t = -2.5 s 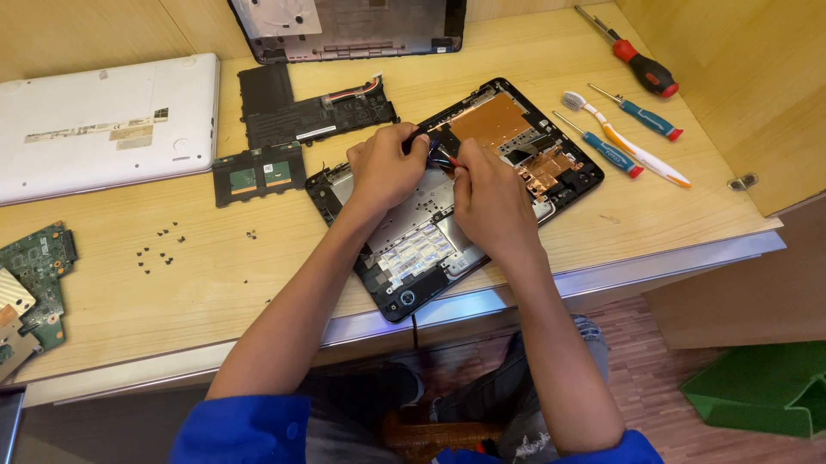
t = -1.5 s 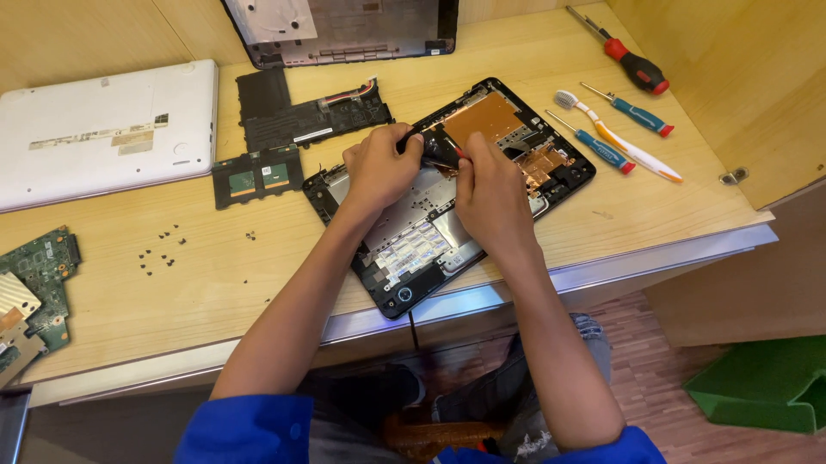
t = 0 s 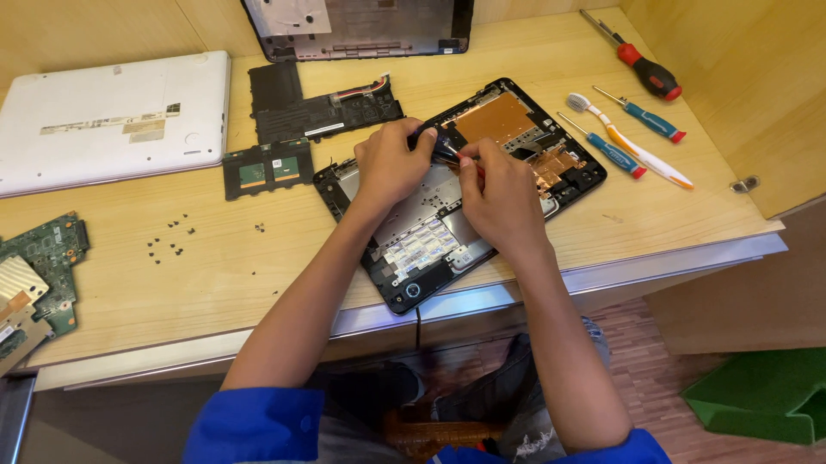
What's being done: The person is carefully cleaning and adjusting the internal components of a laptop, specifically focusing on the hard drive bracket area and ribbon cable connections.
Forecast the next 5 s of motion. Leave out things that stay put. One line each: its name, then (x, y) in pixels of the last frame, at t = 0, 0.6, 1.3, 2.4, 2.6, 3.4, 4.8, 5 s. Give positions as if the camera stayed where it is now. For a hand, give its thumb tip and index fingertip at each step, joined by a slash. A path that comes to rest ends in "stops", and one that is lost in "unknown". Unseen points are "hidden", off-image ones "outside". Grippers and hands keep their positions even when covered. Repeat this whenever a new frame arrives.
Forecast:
right hand: (468, 162)/(462, 158) (466, 166)/(467, 170) (465, 165)/(466, 173) (474, 162)/(474, 171) (465, 167)/(468, 175) (465, 169)/(470, 174) (475, 163)/(477, 170) (464, 169)/(471, 174)

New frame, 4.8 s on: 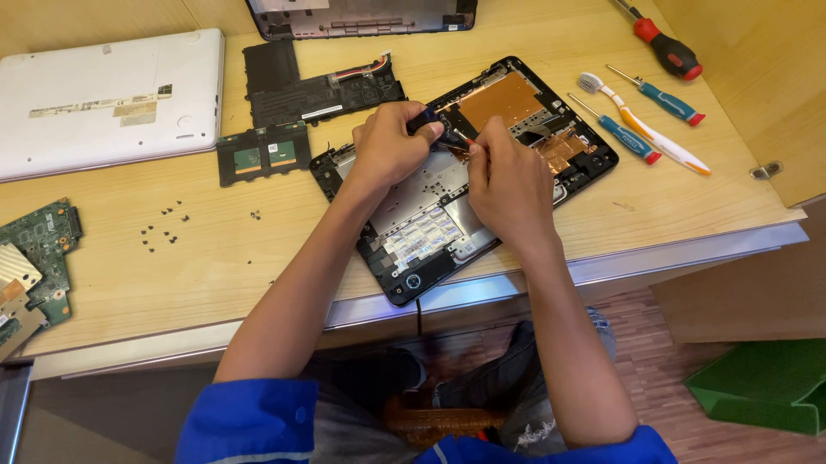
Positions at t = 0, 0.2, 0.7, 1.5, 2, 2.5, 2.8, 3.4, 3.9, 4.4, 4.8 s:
small red-handled screwdriver: (470, 143) (460, 148) (473, 141) (476, 137) (473, 146) (479, 139) (464, 133) (458, 133) (462, 124) (455, 115) (481, 108)
right hand: (479, 147)/(481, 155) (468, 154)/(475, 159) (480, 145)/(483, 152) (486, 138)/(487, 146) (462, 149)/(447, 129) (462, 142)/(451, 130) (458, 142)/(452, 128) (452, 138)/(446, 124) (448, 130)/(447, 123) (454, 126)/(459, 131) (473, 113)/(461, 115)

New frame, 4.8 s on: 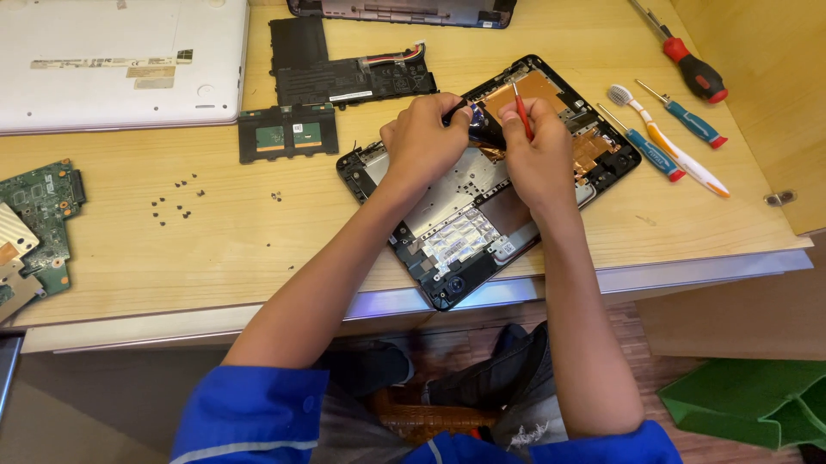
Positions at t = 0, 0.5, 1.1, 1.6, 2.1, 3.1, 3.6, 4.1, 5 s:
small red-handled screwdriver: (521, 111) (517, 116) (522, 117) (519, 115) (506, 138) (509, 140) (509, 145) (517, 139) (518, 144)
right hand: (513, 115)/(499, 115) (499, 123)/(496, 122) (506, 123)/(501, 125) (504, 114)/(498, 116) (509, 134)/(504, 140) (507, 132)/(504, 143) (503, 136)/(504, 148) (514, 130)/(511, 141) (510, 132)/(510, 144)

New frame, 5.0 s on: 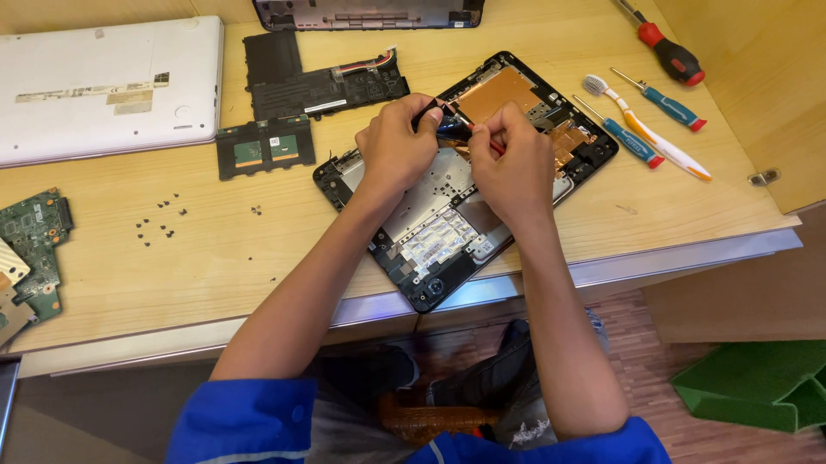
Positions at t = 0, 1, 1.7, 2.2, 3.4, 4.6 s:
small red-handled screwdriver: (490, 142) (481, 143) (483, 141) (483, 142) (477, 120) (508, 111)
right hand: (482, 131)/(482, 142) (476, 135)/(479, 146) (474, 135)/(479, 147) (475, 135)/(479, 148) (466, 126)/(465, 125) (502, 117)/(493, 121)

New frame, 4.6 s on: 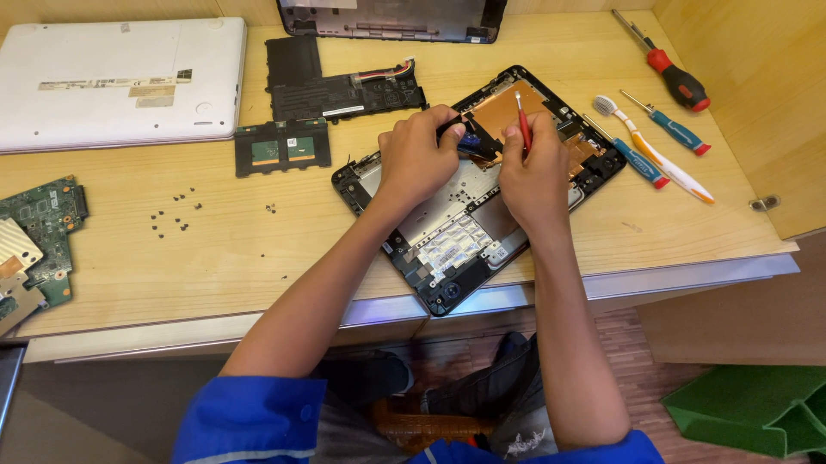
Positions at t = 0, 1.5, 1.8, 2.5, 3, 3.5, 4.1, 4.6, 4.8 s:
small red-handled screwdriver: (524, 125) (501, 157) (513, 152) (506, 159) (503, 156) (510, 148) (502, 158) stops
right hand: (518, 131)/(508, 133) (496, 146)/(491, 154) (509, 136)/(503, 143) (498, 151)/(495, 153) (494, 150)/(493, 154) (509, 139)/(509, 145) (496, 147)/(498, 154) stops

